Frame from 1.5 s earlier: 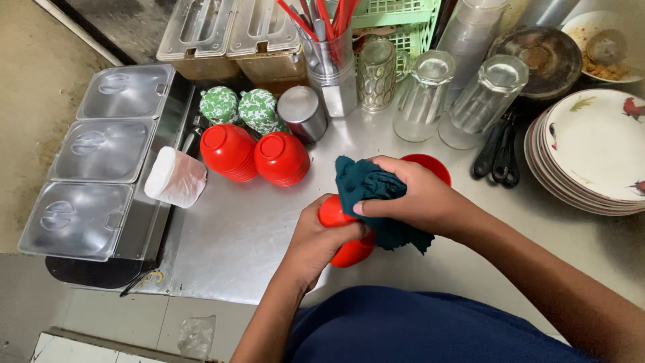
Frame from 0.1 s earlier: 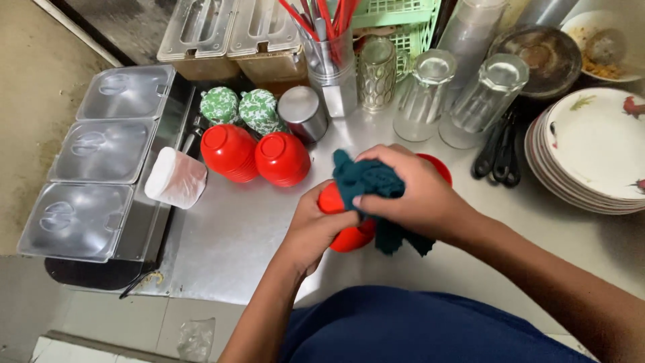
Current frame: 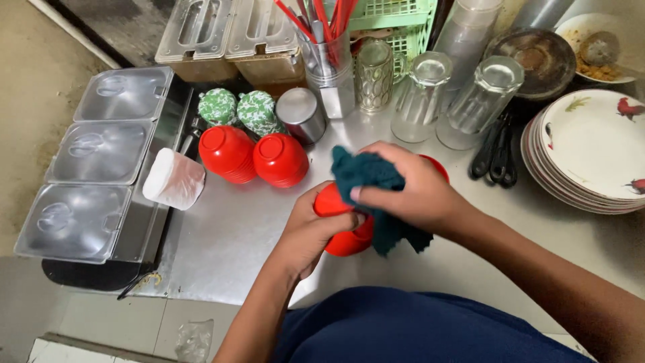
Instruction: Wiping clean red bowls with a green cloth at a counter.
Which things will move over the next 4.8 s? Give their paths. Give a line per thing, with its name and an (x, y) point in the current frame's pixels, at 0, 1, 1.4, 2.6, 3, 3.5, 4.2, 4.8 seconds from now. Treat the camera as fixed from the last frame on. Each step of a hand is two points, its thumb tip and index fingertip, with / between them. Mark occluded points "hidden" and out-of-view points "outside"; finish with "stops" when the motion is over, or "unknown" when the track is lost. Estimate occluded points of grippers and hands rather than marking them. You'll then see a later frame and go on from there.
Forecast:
small red bowl: (342, 219) (345, 206) (340, 195) (338, 195) (339, 195) (348, 205) (341, 204) (348, 219)
dark green cloth: (379, 196) (388, 188) (393, 189) (393, 206) (385, 196) (392, 198) (391, 203) (390, 204)
left hand: (357, 217)/(357, 192) (347, 195)/(348, 175) (342, 172)/(347, 164) (324, 171)/(340, 166) (328, 171)/(347, 169) (338, 179)/(360, 179) (326, 180)/(347, 182) (341, 194)/(361, 195)
right hand: (357, 197)/(352, 170) (369, 179)/(364, 158) (368, 175)/(369, 155) (375, 199)/(379, 178) (368, 192)/(372, 167) (375, 182)/(383, 178) (370, 189)/(371, 174) (370, 188)/(368, 174)

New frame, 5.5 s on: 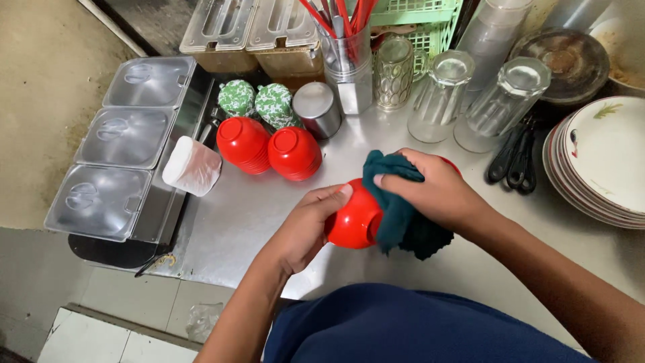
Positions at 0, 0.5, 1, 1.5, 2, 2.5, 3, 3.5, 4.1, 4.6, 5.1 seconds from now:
small red bowl: (355, 214) (349, 210) (348, 216) (342, 206) (343, 205) (348, 219) (347, 211) (348, 199) (349, 212) (348, 205) (354, 201)
left hand: (347, 186)/(368, 193) (338, 184)/(359, 186) (336, 187)/(356, 192) (313, 177)/(341, 180) (319, 175)/(348, 180) (353, 196)/(362, 192) (341, 193)/(349, 183) (344, 194)/(340, 169) (354, 210)/(358, 187) (347, 192)/(351, 183) (334, 194)/(350, 190)
right hand: (380, 183)/(380, 175) (377, 201)/(378, 189) (371, 192)/(373, 182) (378, 196)/(382, 187) (374, 196)/(376, 185) (378, 196)/(377, 184) (384, 181)/(380, 177) (385, 190)/(385, 178) (380, 190)/(380, 183) (379, 195)/(381, 179) (391, 171)/(387, 165)

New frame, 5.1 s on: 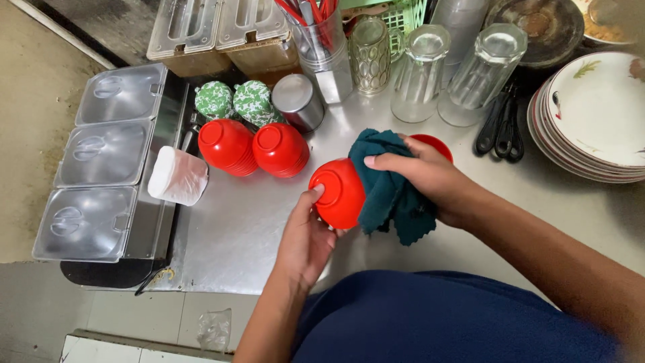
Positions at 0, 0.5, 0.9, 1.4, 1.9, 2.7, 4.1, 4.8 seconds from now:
small red bowl: (339, 194) (335, 205) (330, 203) (335, 204) (343, 201) (348, 194) (357, 199) (365, 209)
dark green cloth: (390, 188) (386, 192) (380, 195) (382, 197) (397, 185) (402, 189) (413, 189) (405, 189)
left hand: (318, 190)/(334, 183) (330, 195)/(337, 184) (330, 196)/(336, 178) (334, 199)/(338, 177) (344, 194)/(349, 173) (350, 187)/(354, 164) (364, 199)/(362, 177) (376, 210)/(373, 188)
right hand: (371, 160)/(367, 153) (364, 174)/(367, 164) (359, 177)/(358, 171) (356, 190)/(351, 171) (369, 163)/(369, 156) (373, 179)/(369, 158) (381, 179)/(375, 161) (374, 178)/(371, 160)

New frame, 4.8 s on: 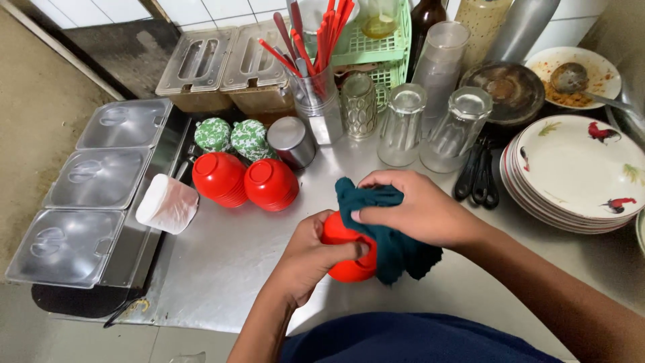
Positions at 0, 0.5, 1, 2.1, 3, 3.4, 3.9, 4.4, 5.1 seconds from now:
small red bowl: (349, 247) (330, 213) (318, 200) (317, 209) (336, 238) (324, 201) (334, 204) (334, 210) (327, 206)
dark green cloth: (387, 230) (385, 210) (372, 219) (376, 218) (380, 221) (377, 207) (388, 203) (382, 209) (380, 208)
left hand: (359, 249)/(358, 227) (329, 206)/(332, 189) (315, 191)/(319, 178) (324, 203)/(327, 187) (336, 221)/(342, 208) (316, 189)/(323, 176) (337, 213)/(337, 199) (342, 214)/(340, 194) (319, 189)/(327, 181)
right hand: (359, 218)/(357, 201) (363, 184)/(361, 180) (350, 202)/(360, 182) (351, 209)/(356, 192) (354, 216)/(350, 196) (354, 191)/(361, 168) (369, 181)/(370, 166) (362, 190)/(367, 188) (364, 186)/(365, 176)

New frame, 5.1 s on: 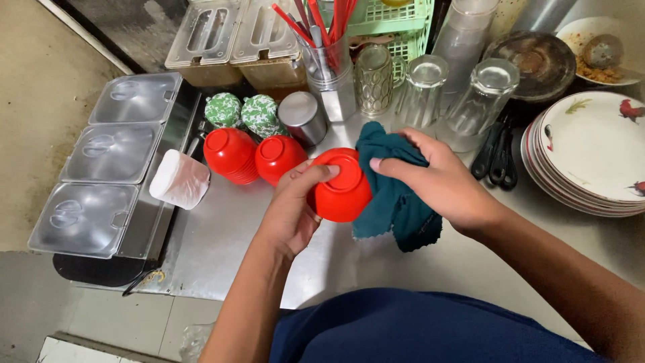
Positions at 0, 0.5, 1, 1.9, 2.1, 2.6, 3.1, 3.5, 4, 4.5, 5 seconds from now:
small red bowl: (339, 186) (335, 189) (346, 185) (345, 204) (339, 194) (345, 206) (348, 198) (347, 197) (349, 197) (346, 204) (342, 208)
dark green cloth: (394, 189) (390, 205) (396, 188) (388, 250) (382, 221) (391, 248) (373, 213) (382, 210) (395, 206) (391, 210) (384, 228)
left hand: (330, 168)/(339, 160) (333, 171)/(336, 165) (322, 178)/(344, 183) (364, 185)/(365, 184) (349, 168)/(361, 169) (359, 177)/(364, 179) (366, 170)/(364, 172) (354, 161)/(367, 170) (352, 161)/(365, 166) (349, 163)/(362, 173) (341, 167)/(355, 177)
right hand: (377, 165)/(379, 155) (367, 188)/(366, 166) (390, 149)/(374, 152) (361, 219)/(361, 224) (371, 179)/(353, 199) (355, 215)/(353, 219) (364, 185)/(355, 194) (375, 176)/(368, 175) (385, 172)/(369, 178) (380, 177)/(364, 185) (367, 185)/(357, 202)

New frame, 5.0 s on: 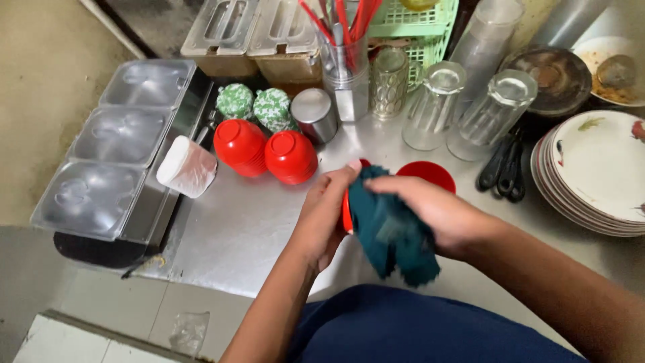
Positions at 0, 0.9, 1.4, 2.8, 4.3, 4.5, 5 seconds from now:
small red bowl: (349, 204) (341, 191) (346, 180) (338, 189) (335, 233) (328, 224) (298, 204)
dark green cloth: (390, 226) (395, 202) (388, 191) (380, 180) (374, 233) (390, 235) (382, 245)
left hand: (351, 163)/(362, 173) (302, 175)/(330, 182) (374, 184)/(369, 167) (297, 161)/(334, 158) (320, 192)/(339, 201) (313, 203)/(333, 205) (273, 200)/(281, 203)
right hand: (375, 182)/(364, 199) (386, 162)/(369, 163) (382, 152)/(377, 144) (359, 169)/(358, 141) (350, 214)/(344, 192) (369, 215)/(365, 202) (373, 247)/(370, 220)

